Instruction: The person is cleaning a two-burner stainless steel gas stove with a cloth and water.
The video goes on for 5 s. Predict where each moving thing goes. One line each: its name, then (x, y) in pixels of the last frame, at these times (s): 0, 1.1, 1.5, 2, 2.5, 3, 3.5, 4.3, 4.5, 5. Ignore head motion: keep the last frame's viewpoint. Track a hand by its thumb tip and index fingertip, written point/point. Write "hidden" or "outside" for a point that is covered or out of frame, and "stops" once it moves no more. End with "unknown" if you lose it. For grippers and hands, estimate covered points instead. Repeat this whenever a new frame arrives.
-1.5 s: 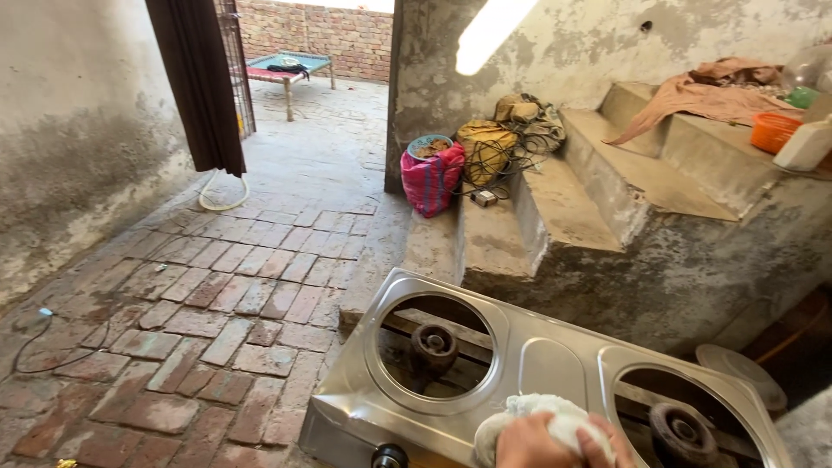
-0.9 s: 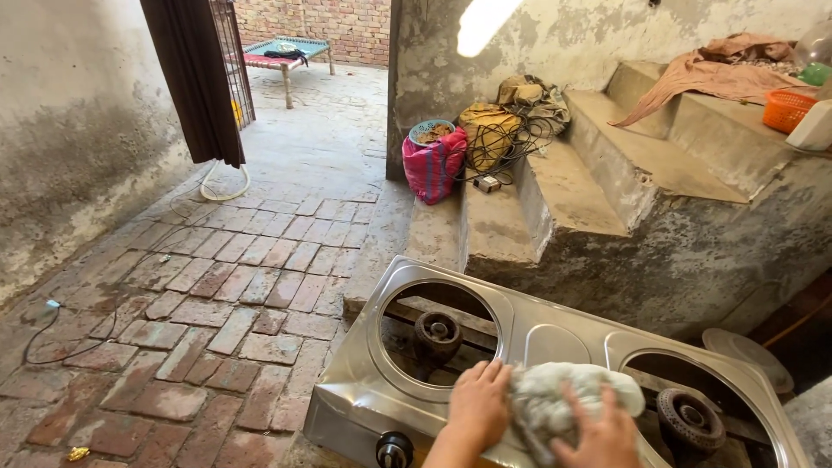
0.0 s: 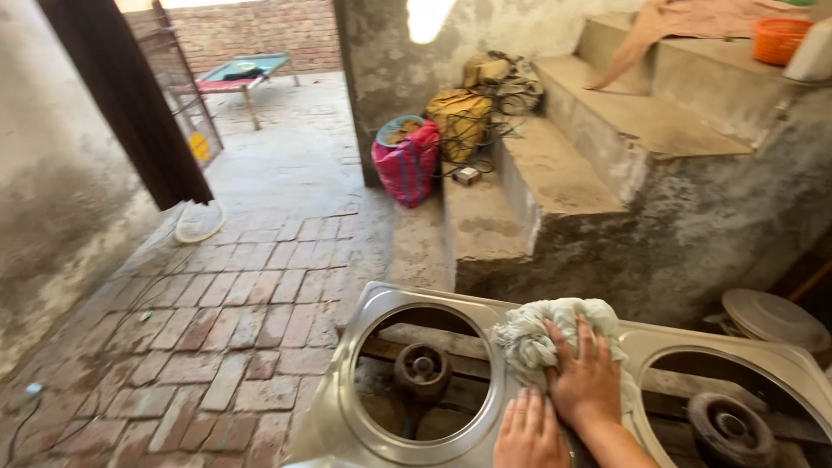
pale green-white cleaning cloth: (562, 343) (751, 348) (818, 436) outside (700, 457) outside outside outside outside outside
left hand: (559, 432)/(542, 397) (637, 431)/(568, 366) (645, 433)/(569, 363) (648, 436)/(572, 365) (623, 438)/(618, 397) (607, 419)/(583, 394) outside/(621, 424) outside/(667, 458) outside/(641, 440) outside/(639, 444)
right hand: (550, 369)/(551, 323) (777, 366)/(764, 335) (807, 421)/outside outside/(726, 467) (673, 465)/(663, 430) outside outside outside outside outside

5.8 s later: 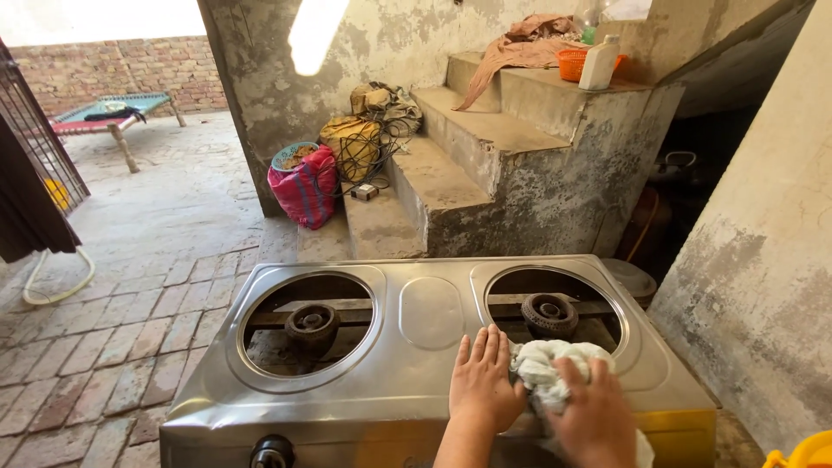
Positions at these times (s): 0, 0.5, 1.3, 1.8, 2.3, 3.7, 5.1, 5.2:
pale green-white cleaning cloth: (562, 374) (532, 375) (544, 363) (485, 333) (491, 340) (463, 293) (457, 281) (455, 278)
left hand: (522, 375)/(499, 329) (483, 363)/(479, 331) (468, 353)/(456, 324) (442, 345)/(428, 316) (447, 353)/(429, 320) (432, 313)/(417, 294) (436, 318)/(423, 295) (441, 321)/(421, 295)
right hand: (544, 402)/(560, 360) (517, 401)/(521, 357) (530, 381)/(553, 346) (485, 346)/(461, 324) (470, 366)/(474, 330) (455, 299)/(458, 277) (445, 283)/(447, 269) (444, 282)/(447, 263)

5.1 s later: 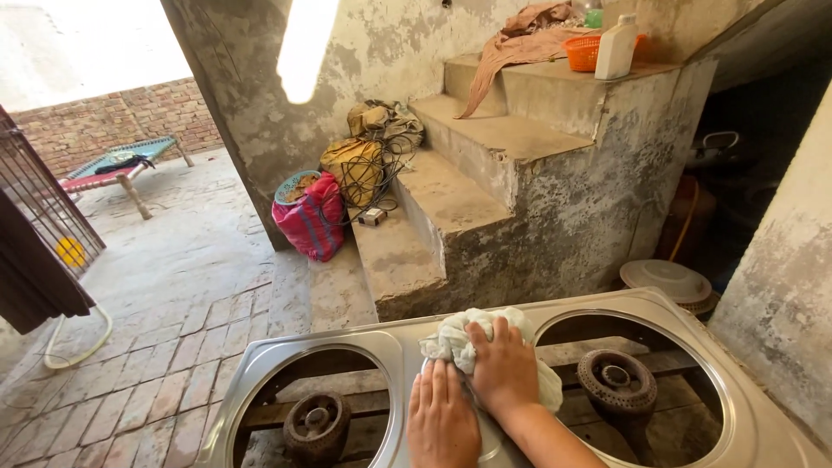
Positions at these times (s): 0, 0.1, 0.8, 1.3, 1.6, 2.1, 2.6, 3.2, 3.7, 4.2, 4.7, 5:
pale green-white cleaning cloth: (486, 343) (483, 341) (521, 373) (518, 355) (513, 383) (499, 369) (507, 372) (529, 399) (479, 365) (498, 373) (494, 360) (508, 381)
left hand: (464, 394)/(445, 363) (470, 396)/(443, 362) (488, 390)/(478, 356) (500, 413)/(482, 373) (468, 393)/(447, 358) (458, 406)/(439, 369) (453, 404)/(441, 371) (450, 405)/(439, 372) (450, 407)/(438, 381) (452, 405)/(438, 376) (456, 405)/(439, 368) (458, 401)/(441, 364)
right hand: (471, 348)/(472, 328) (469, 347)/(471, 321) (503, 399)/(513, 361) (508, 376)/(515, 339) (497, 414)/(502, 373) (485, 392)/(494, 352) (488, 397)/(505, 363) (535, 437)/(526, 383) (463, 386)/(467, 356) (486, 411)/(489, 360) (477, 389)/(494, 349) (503, 417)/(507, 366)

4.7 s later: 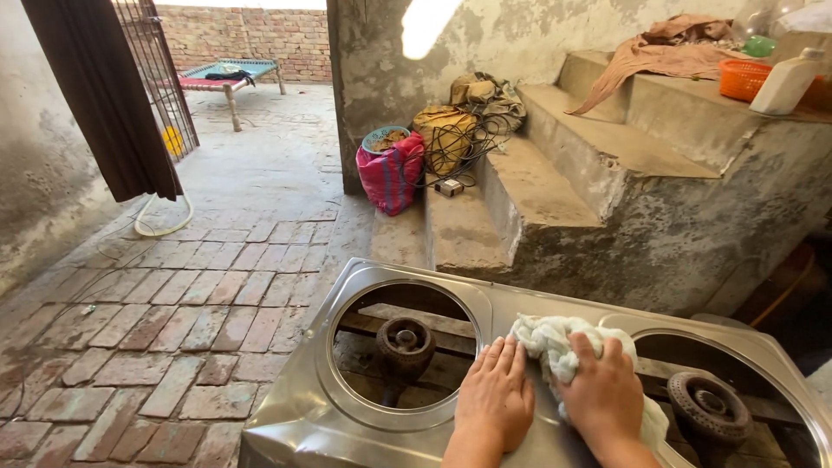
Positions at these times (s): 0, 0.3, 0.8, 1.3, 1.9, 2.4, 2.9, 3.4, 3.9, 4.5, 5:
pale green-white cleaning cloth: (575, 351) (583, 375) (554, 304) (577, 292) (558, 300) (585, 300) (574, 309) (572, 318) (574, 343) (558, 346) (540, 358)
left hand: (530, 378)/(517, 341) (534, 376)/(521, 338) (534, 337)/(531, 318) (538, 324)/(525, 316) (583, 357)/(515, 289) (584, 360)/(516, 291) (518, 317)/(510, 300) (532, 327)/(508, 293) (522, 345)/(513, 313) (526, 388)/(508, 346) (509, 406)/(491, 362)
right hand: (550, 372)/(576, 341) (569, 406)/(585, 361) (539, 319)/(535, 285) (556, 299)/(576, 265) (551, 318)/(553, 281) (585, 316)/(594, 285) (568, 325)/(577, 298) (555, 338)/(576, 306) (549, 366)/(572, 333) (545, 380)/(553, 344) (516, 374)/(544, 345)

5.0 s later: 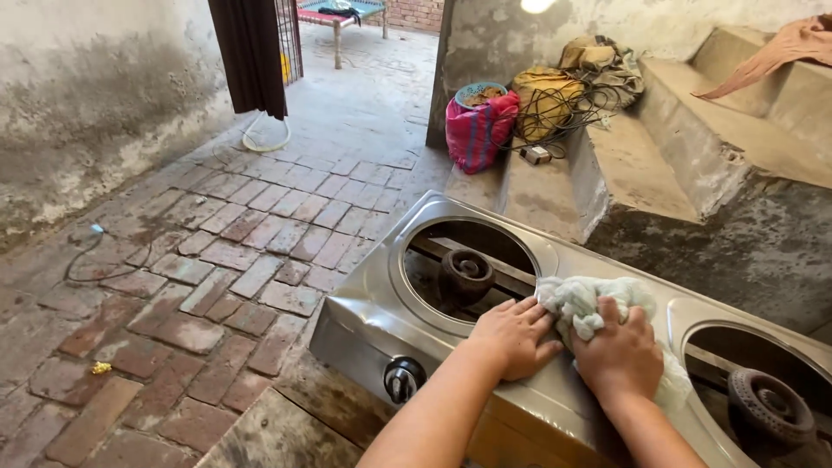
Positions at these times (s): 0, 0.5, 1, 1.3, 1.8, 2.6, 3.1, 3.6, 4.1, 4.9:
pale green-white cleaning cloth: (602, 317) (548, 316) (539, 314) (537, 312) (501, 330) (446, 312) (427, 299) (433, 263) (444, 234) (458, 219)
left hand: (561, 347)/(551, 310) (488, 335)/(480, 300) (484, 332)/(481, 317) (483, 327)/(471, 332) (456, 330)/(452, 318) (398, 299)/(406, 259) (396, 275)/(401, 256) (393, 286)/(395, 279) (453, 297)/(413, 252) (462, 296)/(435, 242)
right hand: (573, 326)/(608, 307) (513, 327)/(551, 305) (510, 326)/(542, 303) (516, 343)/(528, 304) (484, 364)/(490, 317) (418, 347)/(425, 293) (411, 337)/(411, 289) (424, 271)/(414, 243) (414, 250)/(426, 214) (438, 223)/(457, 199)

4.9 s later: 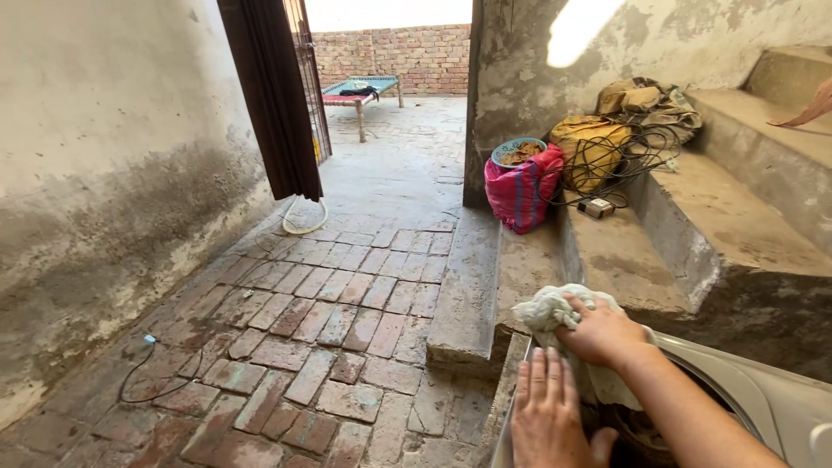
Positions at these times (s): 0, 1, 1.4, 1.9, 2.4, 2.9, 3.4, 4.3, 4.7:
pale green-white cleaning cloth: (569, 316) (682, 362) (739, 422) (733, 444) outside outside (819, 419) outside outside
left hand: (609, 433)/(554, 356) (610, 405)/(543, 344) (600, 400)/(554, 362) outside/(753, 406) outside outside outside outside outside
right hand: (545, 323)/(560, 289) (689, 367)/(668, 326) (729, 451)/(746, 400) outside outside outside outside outside outside

